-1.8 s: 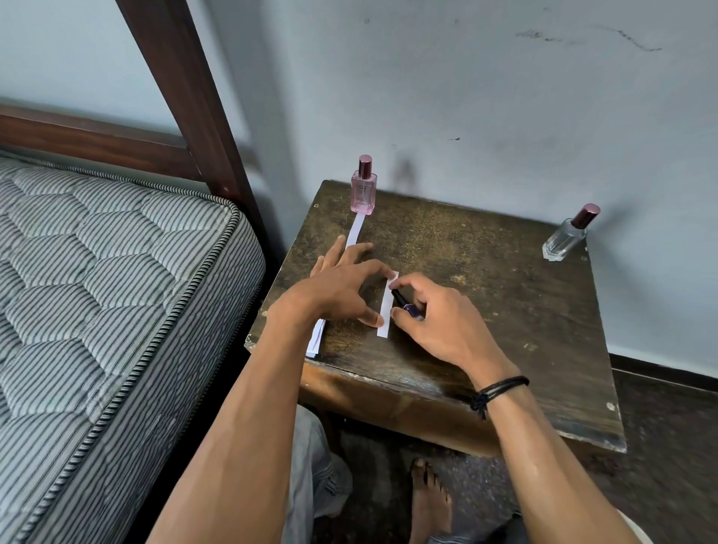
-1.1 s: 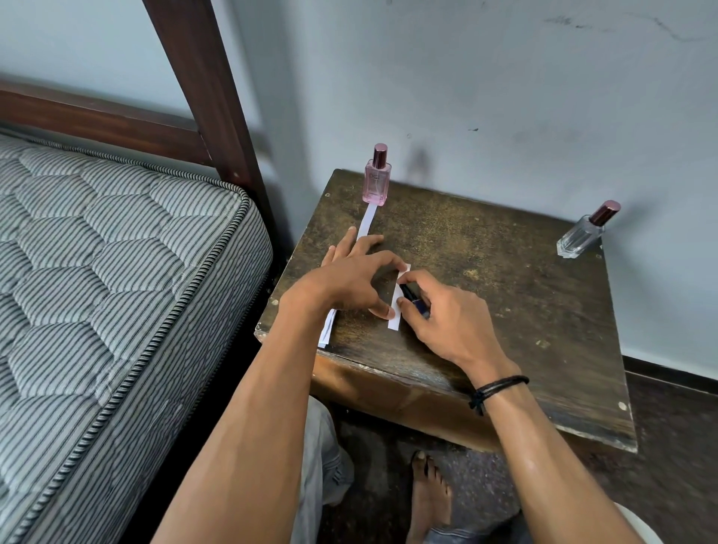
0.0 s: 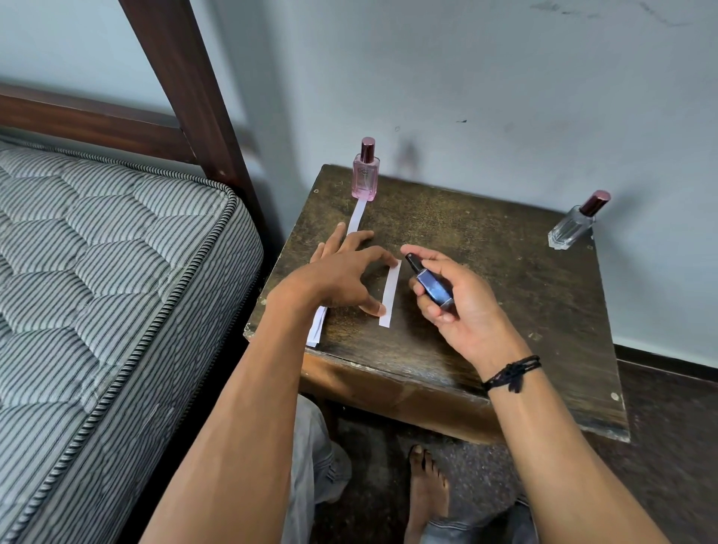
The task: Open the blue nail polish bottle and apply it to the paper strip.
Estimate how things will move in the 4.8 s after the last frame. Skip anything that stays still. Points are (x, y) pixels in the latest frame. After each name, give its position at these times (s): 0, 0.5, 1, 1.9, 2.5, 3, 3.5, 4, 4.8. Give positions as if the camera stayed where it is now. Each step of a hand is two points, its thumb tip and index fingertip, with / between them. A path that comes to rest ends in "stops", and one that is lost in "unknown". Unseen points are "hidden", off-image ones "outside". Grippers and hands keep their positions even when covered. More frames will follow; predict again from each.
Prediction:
small blue bottle: (433, 286) (435, 281) (432, 267) (411, 293) (407, 297) (406, 297) (405, 297) (409, 293) (407, 308)
right hand: (425, 266)/(401, 253) (418, 259)/(404, 234) (419, 260)/(411, 238) (400, 286)/(390, 268) (394, 289)/(390, 280) (394, 290)/(391, 280) (392, 291)/(392, 281) (394, 290)/(388, 273) (389, 301)/(384, 293)

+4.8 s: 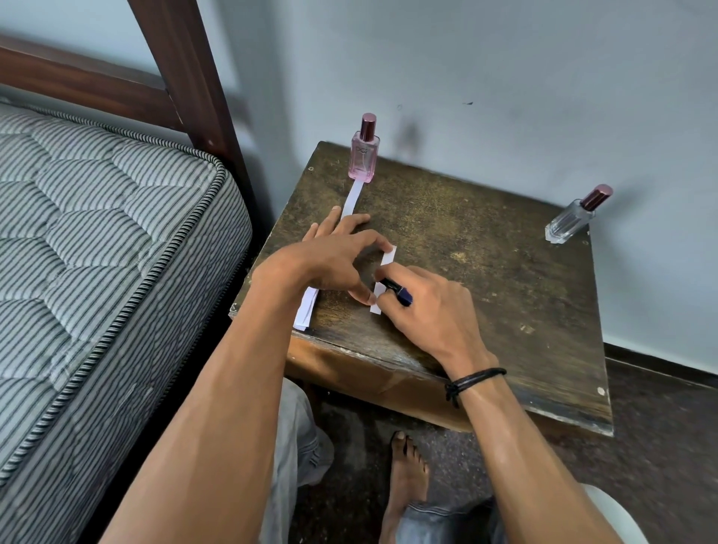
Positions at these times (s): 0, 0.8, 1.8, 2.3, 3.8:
small blue bottle: (402, 295) (402, 293) (399, 287) (436, 266) (405, 279)
left hand: (374, 301)/(392, 248) (373, 302)/(391, 248) (374, 302)/(391, 248) (378, 274)/(386, 225) (375, 307)/(393, 245)
right hand: (383, 287)/(378, 278) (384, 288)/(380, 275) (383, 283)/(383, 276) (430, 245)/(411, 230) (392, 272)/(388, 261)

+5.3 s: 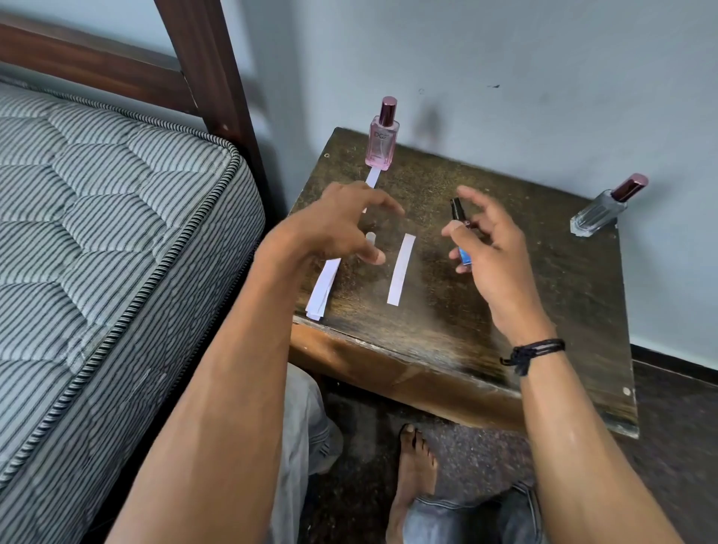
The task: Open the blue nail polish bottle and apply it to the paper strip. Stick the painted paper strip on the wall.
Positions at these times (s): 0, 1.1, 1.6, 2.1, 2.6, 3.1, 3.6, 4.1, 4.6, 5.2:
small blue bottle: (463, 241) (443, 240) (443, 242) (440, 245) (439, 247) (439, 247) (449, 240) (448, 241) (469, 242) (495, 259)
small clear bottle cap: (370, 238) (444, 191) (453, 211) (452, 215) (458, 221) (457, 220) (460, 218) (460, 219) (481, 221) (512, 240)
white paper strip: (401, 269) (401, 269) (401, 269) (401, 269) (401, 269) (401, 269) (401, 269) (401, 268) (414, 258) (439, 236)
left hand: (382, 263)/(402, 213) (446, 197)/(447, 177) (449, 219)/(458, 200) (449, 223)/(459, 207) (453, 225)/(459, 213) (454, 226)/(457, 214) (398, 204)/(407, 193) (407, 239)/(411, 236) (410, 218)/(418, 217) (436, 199)/(445, 191)
right hand: (454, 222)/(460, 187) (435, 242)/(439, 222) (433, 243)/(437, 226) (433, 245)/(437, 223) (436, 253)/(440, 230) (436, 251)/(438, 227) (444, 249)/(447, 231) (442, 256)/(446, 232) (463, 250)/(466, 233) (523, 281)/(503, 241)

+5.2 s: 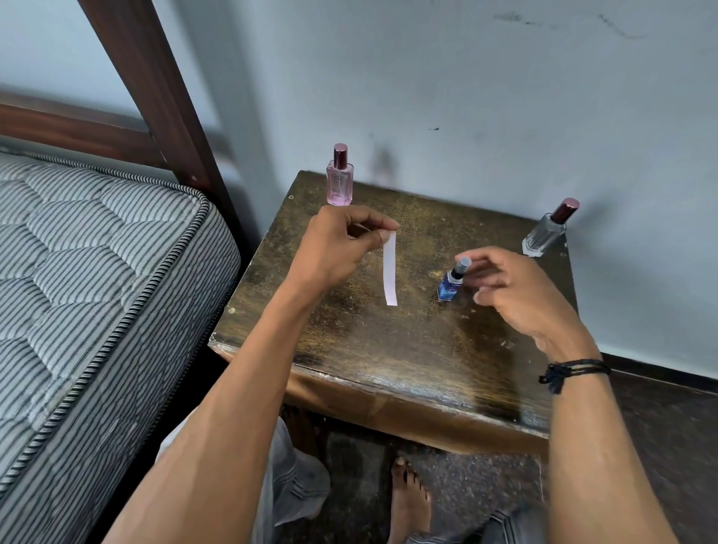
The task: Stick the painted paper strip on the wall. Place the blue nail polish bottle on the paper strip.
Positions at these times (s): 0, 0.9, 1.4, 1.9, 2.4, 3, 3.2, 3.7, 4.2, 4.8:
white paper strip: (389, 268) (426, 248) (425, 224) (426, 242) (429, 244) stops
left hand: (386, 234)/(394, 226) (428, 215)/(409, 192) (395, 258)/(406, 257) (399, 265)/(417, 258) (417, 266)/(425, 249) (424, 280)/(427, 255) (424, 281)/(428, 255) (423, 279)/(429, 254) (415, 283)/(419, 264) (437, 295)/(438, 279)
right hand: (478, 304)/(454, 268) (430, 212)/(430, 203) (440, 192)/(441, 185) (434, 221)/(434, 216) (434, 219)/(433, 219) (435, 220)/(432, 220) (434, 222)/(436, 216) (441, 215)/(436, 216) (460, 223)/(452, 214) (442, 304)/(444, 277)

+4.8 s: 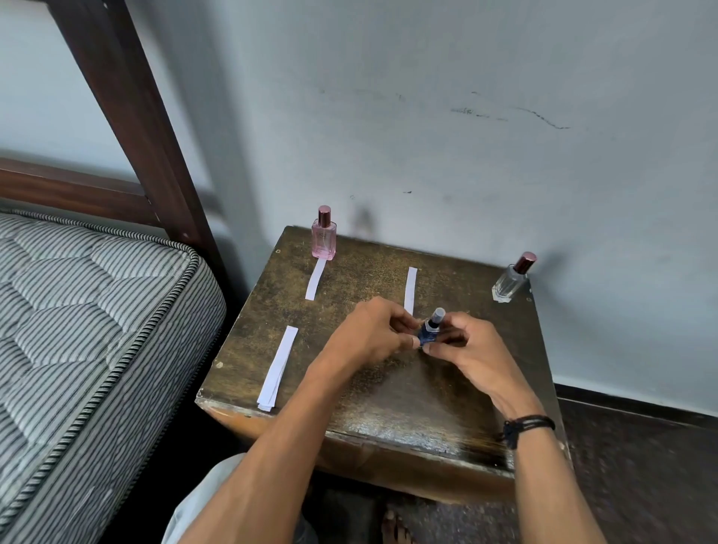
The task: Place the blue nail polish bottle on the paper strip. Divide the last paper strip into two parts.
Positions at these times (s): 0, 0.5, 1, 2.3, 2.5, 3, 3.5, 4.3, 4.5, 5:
small blue bottle: (429, 332) (418, 291) (417, 256) stops
small clear bottle cap: (438, 315) (425, 273) (422, 241) stops
left hand: (417, 343)/(417, 327) (396, 309)/(410, 291) (398, 283)/(406, 255) (399, 283)/(403, 256) (397, 286)/(399, 261) (331, 289)/(339, 273) (276, 358)/(281, 336) (254, 359)/(274, 331) (256, 365)/(274, 332) (263, 369)/(269, 348)
right hand: (422, 351)/(423, 325) (415, 303)/(415, 286) (417, 269)/(415, 251) (422, 275)/(423, 250) (432, 276)/(435, 248) (427, 314)/(419, 293) (334, 360)/(318, 348) (257, 388)/(276, 346) (264, 373)/(278, 351) (267, 355)/(277, 351)

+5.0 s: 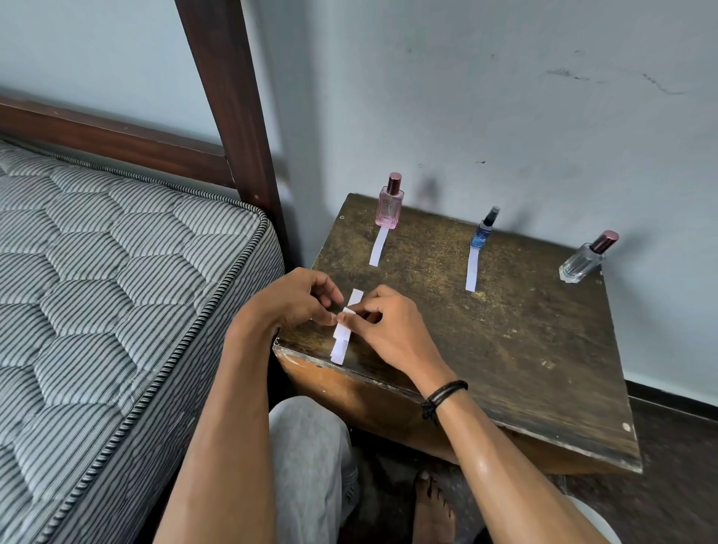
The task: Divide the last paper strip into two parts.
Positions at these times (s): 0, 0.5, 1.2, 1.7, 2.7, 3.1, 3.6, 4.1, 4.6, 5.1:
stack of white paper strips: (346, 325) (346, 325) (351, 318) (351, 318) (349, 313) (349, 322) (358, 317) (358, 319) (356, 320) (352, 320)
left hand: (332, 325)/(338, 306) (332, 326)/(336, 309) (333, 323)/(339, 306) (353, 313)/(348, 310) (343, 319)/(341, 325) (340, 315)/(343, 325) (346, 321)/(345, 323) (355, 302)/(350, 312) (352, 305)/(351, 316) (348, 315)/(349, 319)
right hand: (339, 312)/(345, 310) (340, 312)/(344, 312) (341, 324)/(349, 321) (352, 299)/(356, 301) (355, 317)/(346, 305) (358, 312)/(348, 309) (360, 310)/(358, 307) (359, 304)/(355, 298) (357, 311)/(357, 308) (368, 308)/(360, 297)

